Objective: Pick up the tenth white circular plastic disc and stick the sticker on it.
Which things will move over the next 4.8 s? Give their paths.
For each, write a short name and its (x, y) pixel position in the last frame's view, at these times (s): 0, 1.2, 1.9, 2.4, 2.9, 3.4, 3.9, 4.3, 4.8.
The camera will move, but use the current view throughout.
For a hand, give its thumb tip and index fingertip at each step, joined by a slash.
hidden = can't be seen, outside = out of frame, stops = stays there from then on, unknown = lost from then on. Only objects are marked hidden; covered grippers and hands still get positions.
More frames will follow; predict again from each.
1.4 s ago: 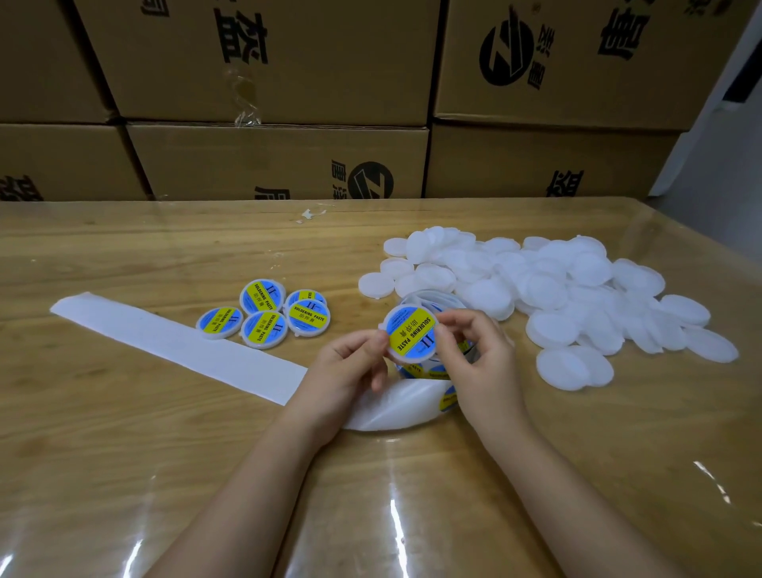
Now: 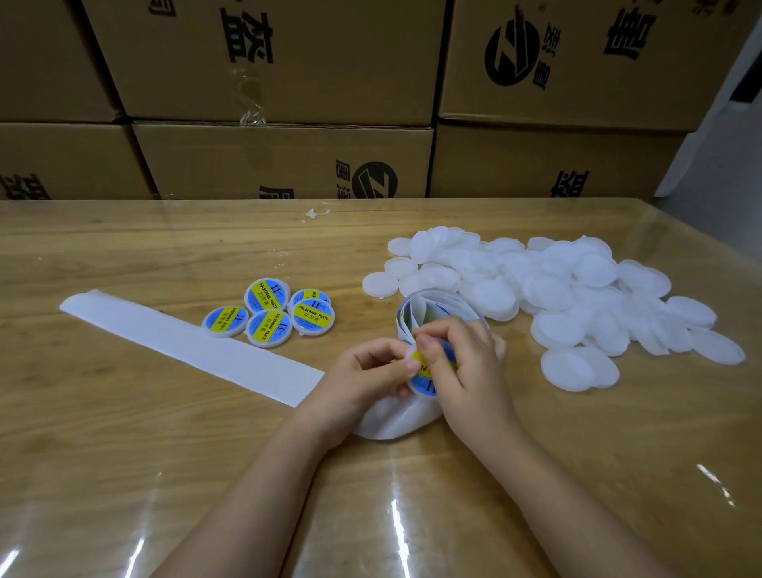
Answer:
white plastic disc with blue and yellow label: (429, 366) (396, 351) (420, 333) (410, 336) (416, 336) (411, 336) (415, 341) (422, 353) (421, 352)
left hand: (421, 365)/(426, 367) (391, 330)/(398, 343) (407, 349)/(402, 315) (391, 332)/(401, 323) (416, 358)/(411, 320) (395, 338)/(402, 317) (409, 353)/(409, 316) (411, 354)/(419, 324) (413, 351)/(419, 325)
right hand: (428, 333)/(414, 337) (392, 359)/(397, 318) (436, 321)/(439, 316) (408, 346)/(420, 308) (426, 326)/(432, 316) (413, 340)/(423, 309) (426, 332)/(432, 323) (419, 337)/(425, 329) (432, 325)/(427, 330)

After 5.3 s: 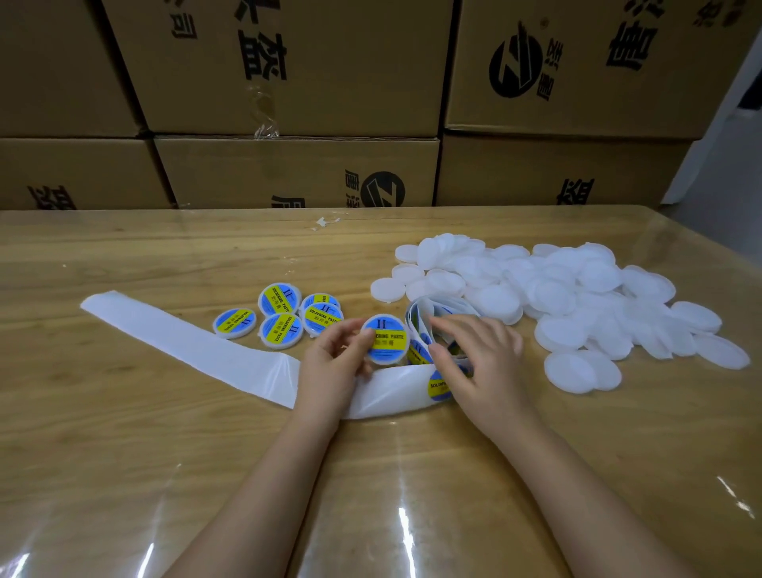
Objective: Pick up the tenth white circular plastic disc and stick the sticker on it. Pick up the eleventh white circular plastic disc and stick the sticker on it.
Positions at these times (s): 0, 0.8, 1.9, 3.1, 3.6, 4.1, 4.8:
white plastic disc with blue and yellow label: (385, 338) (300, 342) (306, 327) stops
white plastic disc: (570, 372) (570, 372) (570, 372) hidden hidden (414, 355) (374, 341)
roll of stickers with white backing strip: (444, 336) (448, 342) (453, 349) (443, 342) stops
round blue and yellow sticker: (442, 385) (403, 391) (425, 418) (394, 397) (393, 398) (398, 399) (384, 393)
left hand: (370, 329)/(371, 321) (285, 341)/(282, 328) (404, 335)/(402, 348) (391, 357)/(392, 369) (382, 350)/(388, 360) (396, 351)/(403, 353) (358, 330)/(358, 354)
right hand: (436, 344)/(426, 323) (415, 380)/(432, 369) (559, 318)/(539, 313) (538, 357)/(530, 328) (558, 341)/(559, 322) (414, 355)/(421, 326) (437, 375)/(437, 340)

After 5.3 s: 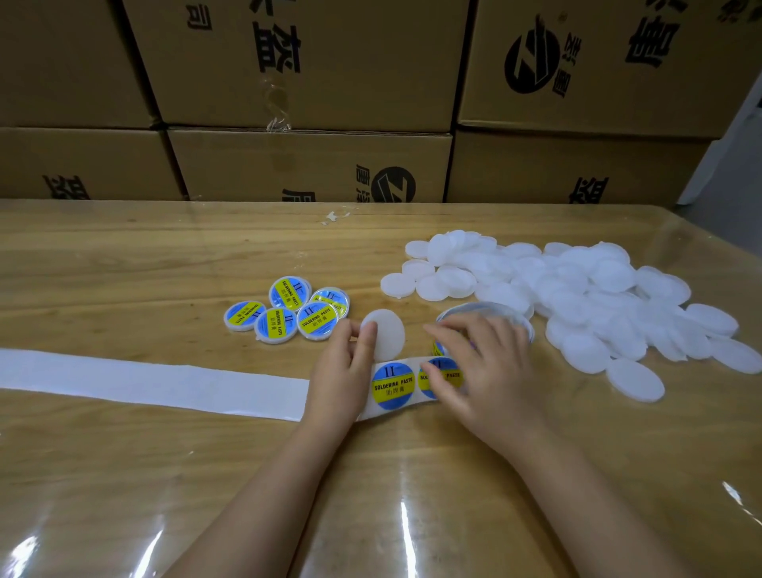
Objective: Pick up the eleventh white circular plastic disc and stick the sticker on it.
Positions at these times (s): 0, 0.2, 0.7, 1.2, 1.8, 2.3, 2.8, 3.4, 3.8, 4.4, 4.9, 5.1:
white plastic disc: (382, 335) (385, 335) (404, 343) (413, 349) (378, 348) (396, 326) (416, 337) (421, 341) (425, 343) (425, 345) (425, 339) (420, 336)
round blue and yellow sticker: (392, 385) (390, 387) (383, 397) (381, 407) (398, 401) (424, 337) (430, 335) (426, 343) (427, 343) (427, 346) (429, 340) (422, 336)
left hand: (371, 322)/(370, 347) (373, 322)/(374, 345) (390, 333)/(389, 353) (409, 345)/(399, 366) (372, 332)/(366, 363) (384, 335)/(387, 346) (403, 342)/(415, 341) (409, 348)/(421, 349) (412, 351)/(422, 351) (414, 355)/(421, 354) (416, 352)/(422, 352) (408, 344)/(422, 345)
right hand: (430, 355)/(431, 326) (401, 378)/(395, 353) (399, 382)/(387, 368) (390, 388)/(378, 376) (407, 370)/(398, 375) (448, 335)/(446, 330) (452, 330)/(450, 326) (444, 335)/(445, 331) (444, 336)/(444, 332) (440, 338)/(443, 334) (436, 338)/(446, 325) (429, 337)/(458, 308)

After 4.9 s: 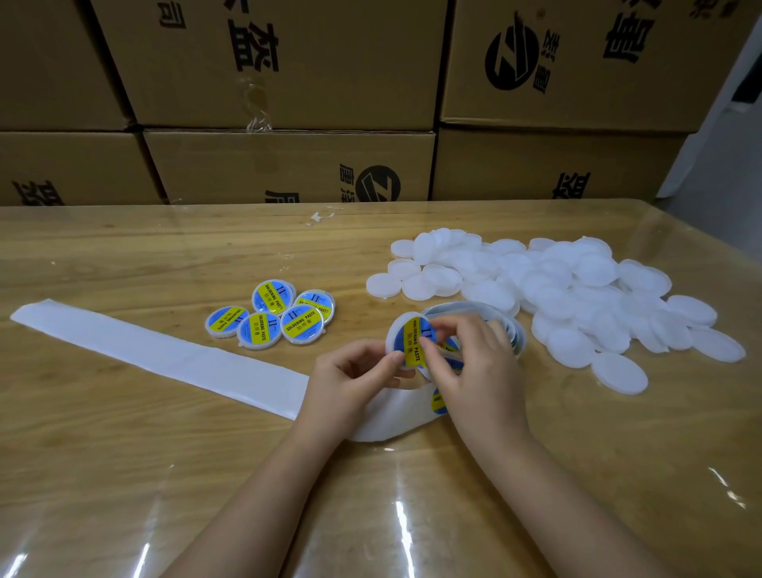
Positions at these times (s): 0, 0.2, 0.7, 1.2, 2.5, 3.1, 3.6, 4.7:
white plastic disc: (411, 340) (406, 337) (409, 341) (412, 354) (429, 364) (426, 368) (417, 356) (416, 354)
round blue and yellow sticker: (414, 341) (407, 337) (409, 341) (412, 354) (429, 364) (426, 368) (417, 356) (416, 354)
left hand: (401, 354)/(407, 354) (393, 346)/(407, 346) (384, 340)/(406, 344) (385, 340)/(407, 362) (412, 371)/(423, 371) (409, 369)/(411, 376) (399, 356)/(403, 362) (402, 361)/(407, 345)
right hand: (421, 339)/(431, 325) (414, 338)/(443, 308) (423, 331)/(416, 313) (403, 344)/(414, 327) (440, 327)/(445, 349) (434, 324)/(445, 352) (382, 367)/(429, 337) (426, 330)/(426, 334)

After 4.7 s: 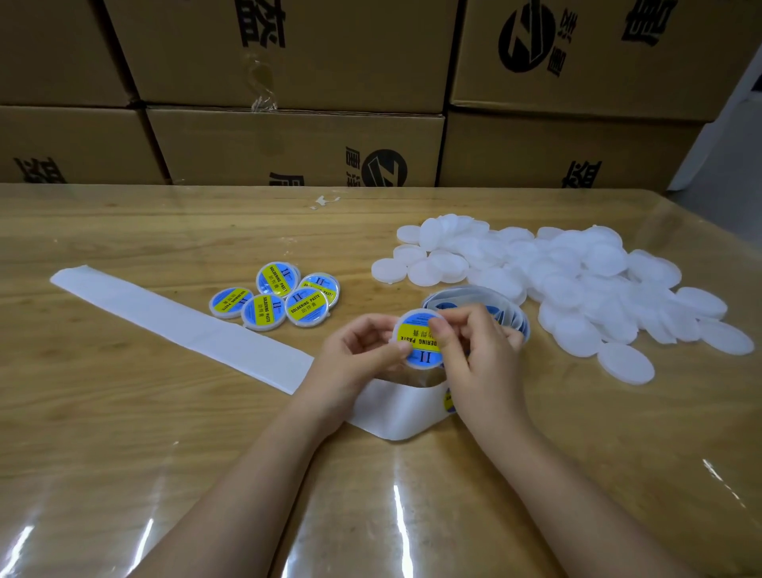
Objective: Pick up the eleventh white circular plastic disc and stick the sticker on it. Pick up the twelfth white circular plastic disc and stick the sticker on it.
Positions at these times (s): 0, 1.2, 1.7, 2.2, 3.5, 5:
white plastic disc: (421, 338) (419, 341) (419, 320) (417, 317) (396, 323) (294, 309)
round blue and yellow sticker: (421, 338) (419, 341) (419, 320) (417, 317) (396, 323) (294, 309)
left hand: (408, 345)/(413, 329) (406, 334)/(417, 318) (406, 338)/(413, 333) (404, 342)/(408, 320) (383, 320)/(398, 313) (317, 335)/(307, 342)
right hand: (433, 314)/(433, 318) (429, 318)/(432, 322) (426, 312)/(437, 316) (418, 327)/(427, 303) (437, 323)/(436, 337) (450, 323)/(459, 343)

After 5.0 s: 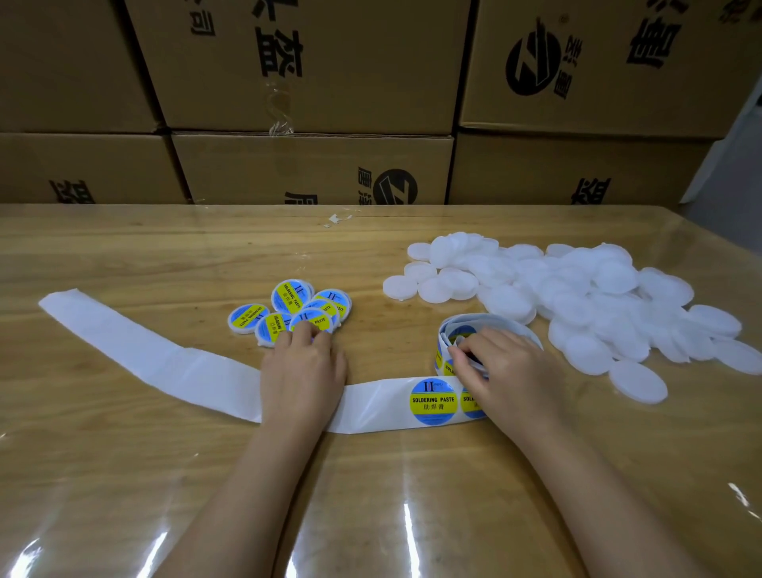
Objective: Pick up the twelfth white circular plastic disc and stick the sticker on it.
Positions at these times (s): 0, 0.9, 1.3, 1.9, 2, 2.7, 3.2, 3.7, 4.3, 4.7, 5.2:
white plastic disc: (588, 354) (588, 354) hidden hidden hidden (534, 308) (434, 352) (426, 344) (397, 323) (409, 328) (420, 334)
left hand: (331, 351)/(321, 357) (406, 374)/(395, 390) (397, 383)/(414, 373) (389, 395)/(394, 399) (383, 399)/(389, 393) (413, 381)/(434, 372) (425, 359)/(429, 369) (415, 352)/(420, 360) (386, 331)/(393, 340) (396, 335)/(404, 341) (406, 342)/(412, 350)
right hand: (461, 341)/(469, 361) (460, 339)/(482, 366) (569, 321)/(563, 304) (582, 348)/(581, 325) (570, 352)/(578, 330) (558, 299)/(562, 288) (444, 338)/(452, 326) (442, 339)/(447, 327) (420, 388)/(404, 371) (411, 397)/(401, 390) (390, 403)/(385, 398)

